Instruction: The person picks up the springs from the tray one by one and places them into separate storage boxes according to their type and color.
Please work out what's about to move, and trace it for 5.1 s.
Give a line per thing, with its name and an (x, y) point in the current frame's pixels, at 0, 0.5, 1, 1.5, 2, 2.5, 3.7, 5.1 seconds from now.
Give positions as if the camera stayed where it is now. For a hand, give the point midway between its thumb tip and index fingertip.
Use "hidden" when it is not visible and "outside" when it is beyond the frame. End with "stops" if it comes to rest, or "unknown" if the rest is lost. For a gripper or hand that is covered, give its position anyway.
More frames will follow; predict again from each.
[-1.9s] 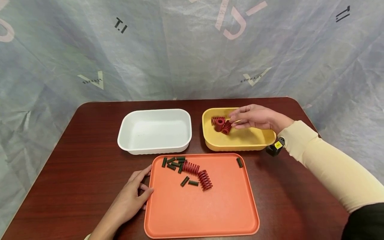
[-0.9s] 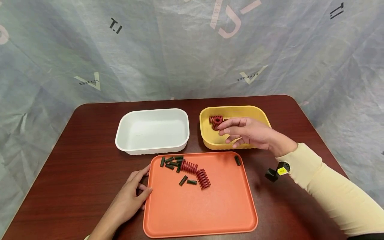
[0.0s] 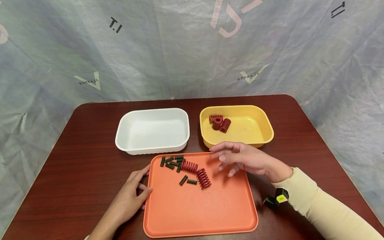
large red coil spring: (203, 179) (203, 179) (203, 179) (203, 179) (205, 178) (203, 181) (211, 174) (225, 134)
right hand: (217, 156) (214, 166) (209, 172) (206, 174) (206, 172) (205, 172) (214, 172) (228, 131)

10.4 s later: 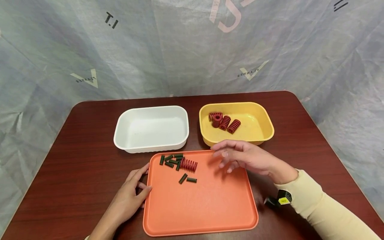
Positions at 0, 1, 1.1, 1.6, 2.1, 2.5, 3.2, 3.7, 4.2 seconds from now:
large red coil spring: (189, 165) (189, 165) (189, 165) (187, 164) (198, 165) (198, 167) (202, 160) (207, 150) (214, 135)
right hand: (218, 152) (201, 164) (201, 163) (199, 161) (201, 163) (201, 165) (205, 158) (211, 146) (216, 131)

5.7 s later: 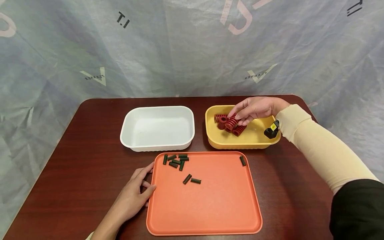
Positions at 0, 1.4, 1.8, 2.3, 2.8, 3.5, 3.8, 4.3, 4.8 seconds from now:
large red coil spring: (232, 123) (230, 135) (229, 139) stops
right hand: (234, 118) (234, 126) (236, 124) (243, 120) (251, 129) (257, 150) (258, 161) (254, 166) (251, 168)

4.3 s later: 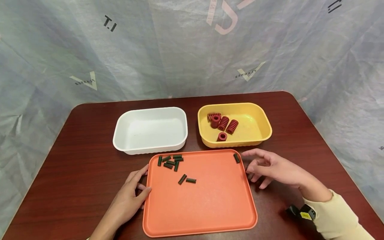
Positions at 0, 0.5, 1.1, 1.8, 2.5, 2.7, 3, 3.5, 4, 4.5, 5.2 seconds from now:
right hand: (246, 162) (244, 165) (240, 170) stops

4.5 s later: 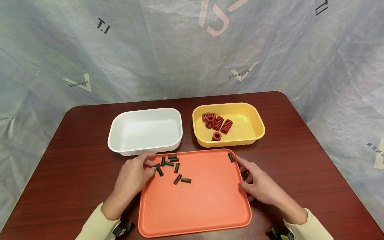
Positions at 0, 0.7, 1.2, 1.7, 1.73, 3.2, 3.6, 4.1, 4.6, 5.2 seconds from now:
small dark green spring: (156, 166) (157, 167) (154, 160) (147, 138) (147, 136) (154, 123) (156, 127) (156, 127) (171, 136) (171, 136)
left hand: (154, 162) (157, 163) (155, 157) (149, 136) (150, 135) (157, 122) (158, 127) (158, 127) (156, 123) (160, 133)

